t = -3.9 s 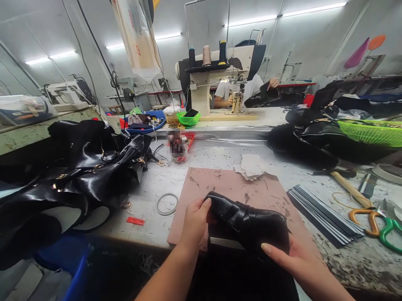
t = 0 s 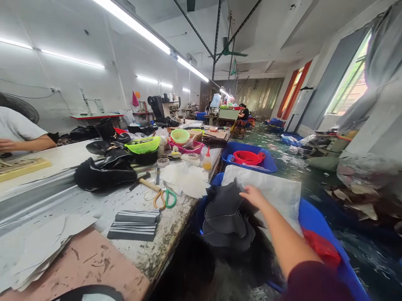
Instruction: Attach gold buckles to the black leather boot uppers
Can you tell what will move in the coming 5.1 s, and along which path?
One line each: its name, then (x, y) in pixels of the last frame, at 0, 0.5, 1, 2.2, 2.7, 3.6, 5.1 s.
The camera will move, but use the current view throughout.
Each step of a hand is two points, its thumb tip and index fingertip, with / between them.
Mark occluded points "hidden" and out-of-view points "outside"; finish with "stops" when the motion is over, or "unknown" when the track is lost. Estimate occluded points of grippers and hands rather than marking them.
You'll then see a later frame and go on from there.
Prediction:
matte black fabric boot lining: (225, 209) (188, 257) (188, 259) outside outside outside outside
right hand: (239, 191)/(240, 190) (161, 237)/(161, 224) (208, 296)/outside outside outside outside outside

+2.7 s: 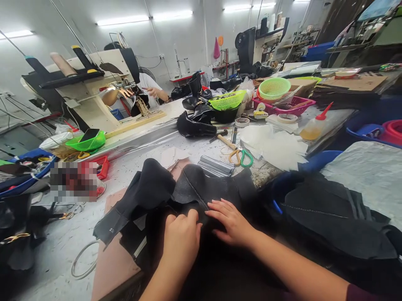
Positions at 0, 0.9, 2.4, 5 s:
matte black fabric boot lining: (192, 201) (189, 201) (188, 205) (161, 263)
left hand: (195, 223)/(196, 224) (188, 216)/(187, 229) (191, 225)/(190, 230) (124, 272)/(143, 271)
right hand: (216, 229)/(206, 214) (220, 227)/(206, 212) (220, 231)/(206, 213) (144, 226)/(146, 221)

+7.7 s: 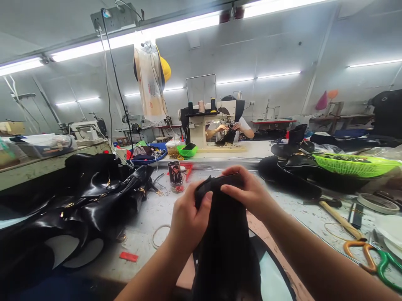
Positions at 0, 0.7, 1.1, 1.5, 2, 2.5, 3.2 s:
glossy black leather boot upper: (261, 263) (261, 263) (261, 263) (261, 263) (280, 295) (267, 272) (262, 263)
matte black fabric boot lining: (223, 234) (238, 247) (254, 262) (268, 291) outside outside outside
left hand: (207, 194)/(208, 184) (235, 230)/(225, 202) (250, 251)/(249, 226) (245, 265)/(247, 270) (253, 264)/(259, 277) (232, 258)/(237, 259) (242, 258)/(246, 266)
right hand: (221, 188)/(224, 176) (232, 223)/(231, 212) (246, 251)/(244, 233) (260, 281)/(253, 265) (264, 297)/(251, 280) (263, 295)/(256, 284) (256, 289)/(249, 287)

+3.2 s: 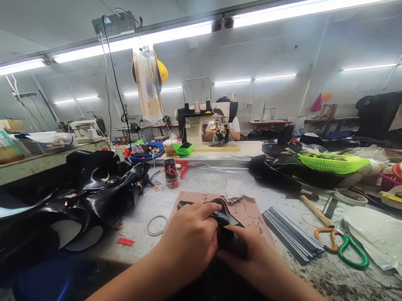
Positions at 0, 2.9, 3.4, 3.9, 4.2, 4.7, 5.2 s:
glossy black leather boot upper: (225, 230) (214, 230) (220, 240) (218, 232) (213, 227) (220, 233) (221, 236)
matte black fabric boot lining: (220, 280) hidden hidden hidden (200, 263) (216, 214) (221, 220)
right hand: (222, 252)/(218, 252) (225, 231)/(219, 227) (237, 214)/(227, 222) (229, 233)/(222, 225) (238, 234)/(230, 217) (240, 246)/(237, 253) (234, 263)/(232, 276)

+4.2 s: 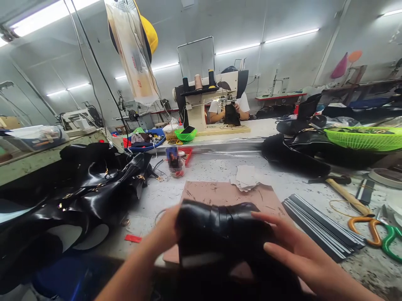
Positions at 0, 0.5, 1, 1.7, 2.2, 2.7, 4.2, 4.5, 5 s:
glossy black leather boot upper: (229, 232) (242, 245) (247, 254) (259, 239) (264, 232) (265, 233) (273, 252) (278, 263) (290, 291)
matte black fabric boot lining: (217, 280) (234, 219) (244, 230) (254, 217) (259, 209) (261, 206) (264, 214) (264, 217) (274, 241)
left hand: (195, 220)/(202, 217) (228, 237)/(224, 245) (230, 240)/(226, 243) (253, 234)/(257, 237) (259, 259)/(255, 235) (261, 238)/(254, 230) (251, 244)/(252, 249) (244, 250)/(254, 255) (249, 261)/(248, 262)
right hand: (264, 242)/(249, 216) (275, 270)/(270, 274) outside (283, 296)/outside (290, 244)/(297, 260) (290, 234)/(300, 252) (274, 239)/(286, 253) (279, 236)/(301, 252) (288, 256)/(308, 265)

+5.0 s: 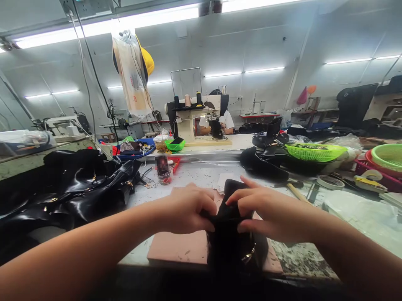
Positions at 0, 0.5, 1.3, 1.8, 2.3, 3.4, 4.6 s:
glossy black leather boot upper: (236, 247) (234, 268) (238, 264) (235, 256) (243, 253) (239, 251) (232, 253)
matte black fabric boot lining: (229, 217) (222, 241) (226, 229) (229, 224) (232, 222) (231, 218) (221, 221)
left hand: (213, 232)/(211, 232) (213, 243)/(218, 237) (214, 244)/(216, 237) (221, 233)/(229, 225) (210, 231)/(233, 228) (224, 224)/(221, 226) (218, 203)/(219, 209)
right hand: (238, 227)/(248, 230) (228, 232)/(226, 232) (235, 231)/(248, 237) (239, 220)/(252, 231) (246, 221)/(264, 226) (241, 226)/(252, 226) (235, 228)/(233, 240)

